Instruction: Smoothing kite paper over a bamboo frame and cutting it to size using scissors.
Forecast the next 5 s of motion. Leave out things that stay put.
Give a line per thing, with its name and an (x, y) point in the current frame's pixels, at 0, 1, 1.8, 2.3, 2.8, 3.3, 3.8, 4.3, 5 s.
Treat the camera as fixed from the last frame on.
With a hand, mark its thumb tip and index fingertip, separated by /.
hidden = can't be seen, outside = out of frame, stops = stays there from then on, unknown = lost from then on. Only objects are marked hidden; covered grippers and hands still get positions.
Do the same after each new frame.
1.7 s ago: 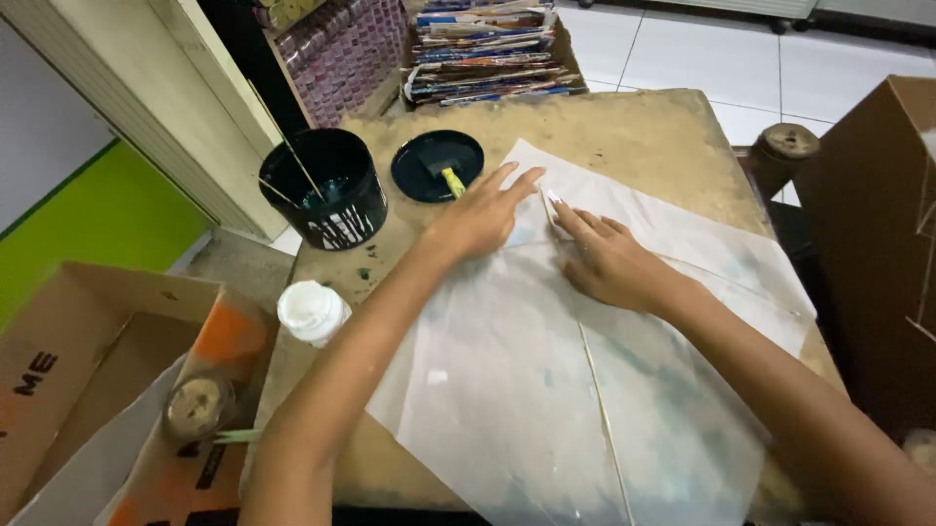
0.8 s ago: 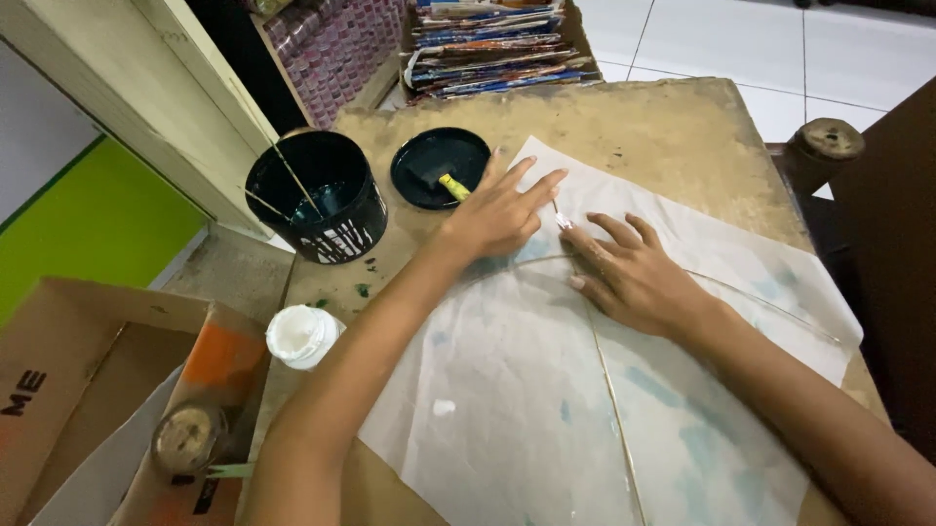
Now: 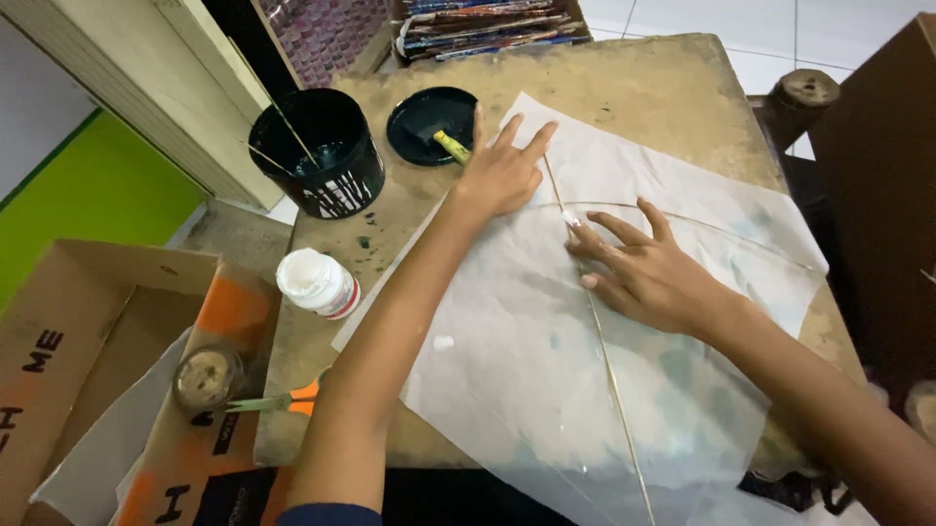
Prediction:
white kite paper with bamboo frame: (591, 292) (587, 294) (602, 274) (604, 274) (606, 271) (605, 272) (611, 257) (609, 239) (611, 244)
left hand: (534, 169)/(553, 125) (541, 282)/(591, 232) (596, 256)/(605, 201) (604, 241)/(608, 185) (605, 241)/(607, 186) (612, 271)/(620, 211) (626, 252)/(625, 192) (623, 252)/(631, 196) (618, 292)/(636, 248)
right hand: (586, 281)/(566, 226) (598, 346)/(601, 268) (656, 356)/(682, 271) (644, 375)/(636, 305) (630, 401)/(637, 312) (632, 398)/(645, 307) (635, 369)/(646, 285) (625, 346)/(647, 261) (624, 365)/(663, 270)

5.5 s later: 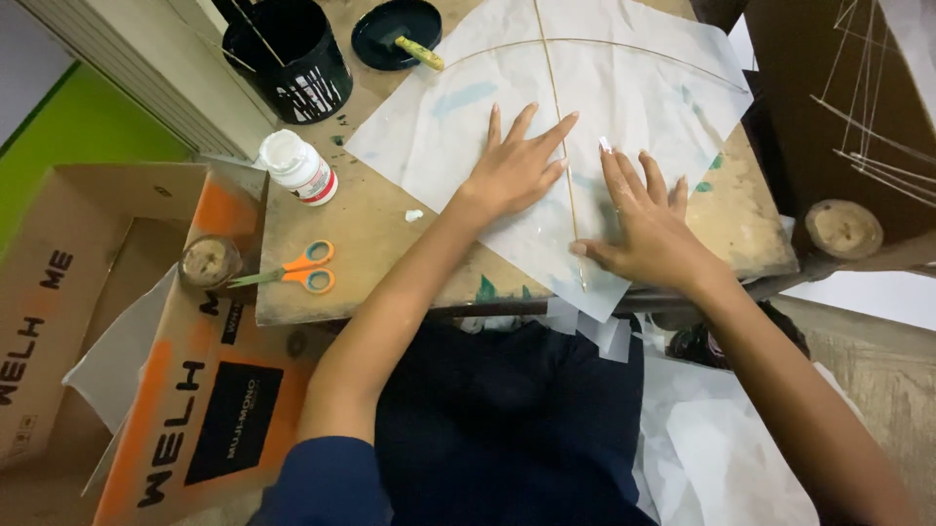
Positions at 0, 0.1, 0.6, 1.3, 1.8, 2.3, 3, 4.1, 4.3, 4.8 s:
left hand: (563, 162)/(580, 117) (563, 163)/(579, 119) (567, 161)/(576, 114) (558, 156)/(573, 112) (556, 155)/(569, 108) (553, 153)/(570, 108) (551, 143)/(567, 103) (560, 253)/(597, 199) (561, 266)/(597, 211) (558, 252)/(589, 197)
right hand: (570, 255)/(602, 150) (572, 258)/(603, 153) (575, 276)/(605, 167) (566, 255)/(605, 161) (567, 258)/(603, 184) (590, 231)/(625, 164) (576, 258)/(604, 186) (572, 261)/(631, 175) stops

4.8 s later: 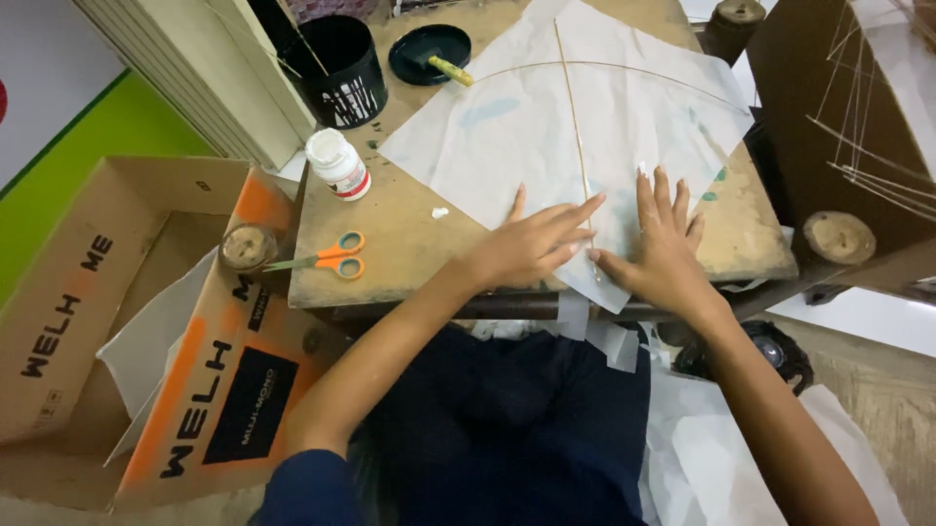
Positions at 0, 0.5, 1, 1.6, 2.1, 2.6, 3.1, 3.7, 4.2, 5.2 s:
white kite paper with bamboo frame: (578, 142) (574, 140) (575, 141) (571, 146) (573, 141) (570, 148) (559, 157) (549, 167) (553, 163) (570, 160)
yellow-handled brush: (448, 69) (448, 69) (448, 69) (448, 69) (448, 69) (448, 69) (448, 69) (448, 69) (436, 66) (421, 74)
left hand: (574, 247)/(604, 196) (571, 245)/(602, 195) (557, 204)/(578, 171) (535, 196)/(529, 162) (512, 208)/(516, 182) (499, 213)/(484, 212) (520, 181)/(541, 170) (519, 114)/(512, 82) (485, 126)/(472, 93) (448, 139)/(434, 131)
right hand: (587, 259)/(641, 176) (599, 243)/(645, 172) (609, 224)/(653, 155) (654, 170)/(710, 106) (650, 172)/(706, 104) (651, 176)/(702, 108) (717, 147)/(779, 85) (698, 142)/(755, 75) (640, 188)/(651, 115) (680, 172)/(677, 111)

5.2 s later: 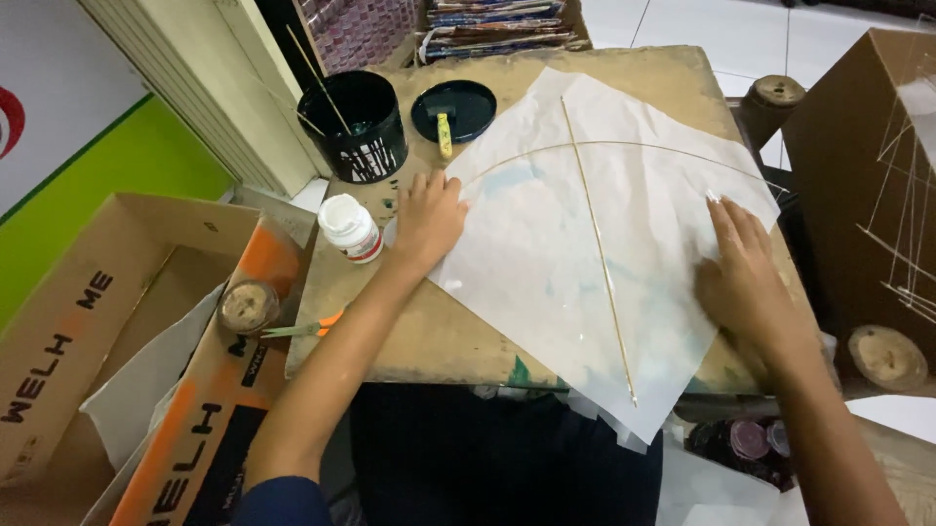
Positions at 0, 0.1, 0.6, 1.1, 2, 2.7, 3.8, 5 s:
white kite paper with bamboo frame: (592, 228) (593, 229) (588, 243) (583, 248) (583, 248) (581, 244) (582, 241) (553, 261)
left hand: (467, 203)/(453, 193) (457, 199)/(449, 189) (426, 205)/(435, 202) (445, 200)/(443, 190) (500, 228)/(483, 196) (528, 216)/(511, 182) (522, 208)/(510, 180) (252, 316)/(252, 286)
right hand: (715, 268)/(714, 202) (720, 270)/(714, 206) (692, 299)/(705, 237) (678, 307)/(702, 242) (666, 289)/(679, 236) (652, 224)/(666, 179) (662, 214)/(678, 176) (347, 333)/(314, 255)

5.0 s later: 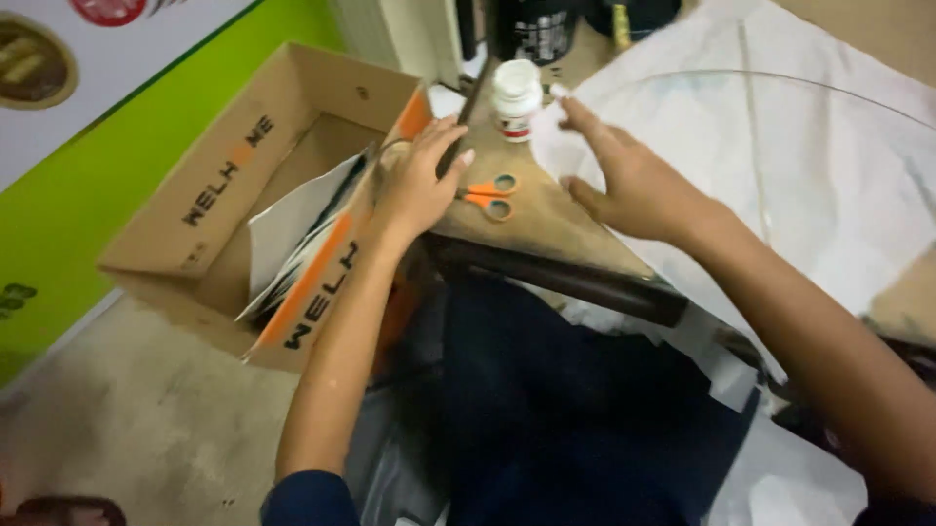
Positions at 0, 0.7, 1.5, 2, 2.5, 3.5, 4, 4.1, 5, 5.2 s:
white kite paper with bamboo frame: (760, 175) (760, 175) (760, 175) (805, 185) (819, 190) (834, 201) (844, 201) (852, 198) (862, 242) (874, 242)
orange-handled scissors: (467, 194) (519, 204) (719, 196) outside outside (764, 466) (780, 477) (788, 476) (810, 491) (825, 506)
left hand: (466, 153)/(467, 129) (463, 191)/(458, 173) (605, 160)/(612, 150) (828, 348)/(865, 287) (920, 370)/outside (880, 360)/(933, 337) (806, 309)/(808, 282) (764, 295)/(752, 269) (790, 338)/(798, 309) (887, 403)/outside
right hand: (566, 184)/(561, 95) (534, 223)/(523, 152) (747, 243)/(774, 162) (932, 476)/outside outside (818, 517)/(765, 409) (816, 519)/(788, 409) (818, 518)/(793, 410) outside/(808, 427) outside/(823, 442)

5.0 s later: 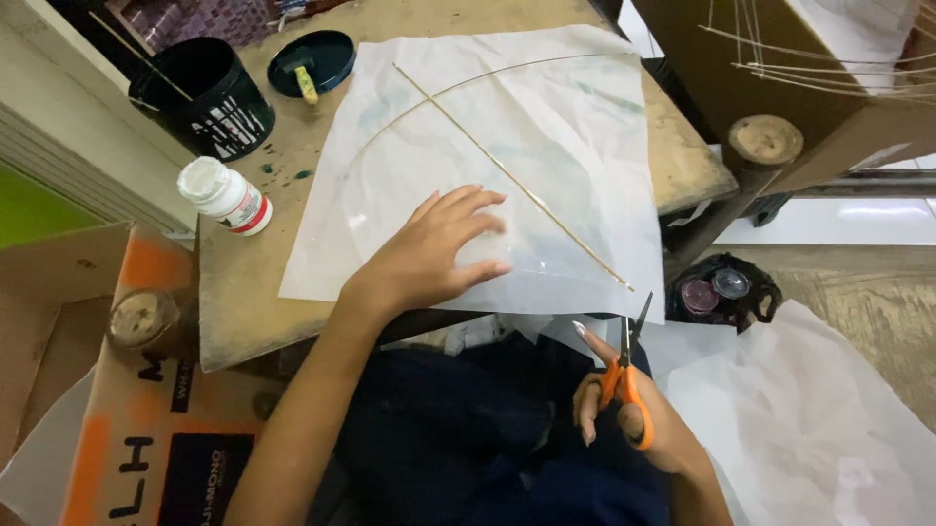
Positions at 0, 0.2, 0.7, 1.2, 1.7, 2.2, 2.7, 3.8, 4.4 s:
orange-handled scissors: (623, 367) (642, 370) (631, 369) (625, 371) (623, 369) (622, 368) (628, 362) (627, 355) (624, 355)
left hand: (504, 270)/(502, 242) (580, 275)/(589, 209) (586, 254)/(598, 207) (586, 253)/(598, 210) (590, 263)/(599, 212) (589, 264)/(599, 213) (587, 266)/(598, 214) (588, 268)/(599, 215) (597, 275)/(602, 224)
right hand: (624, 408)/(574, 324) (649, 414)/(589, 328) (639, 411)/(575, 338) (622, 404)/(576, 344) (614, 402)/(576, 345) (605, 402)/(576, 344) (629, 394)/(574, 341) (628, 389)/(572, 337) (618, 383)/(569, 340)

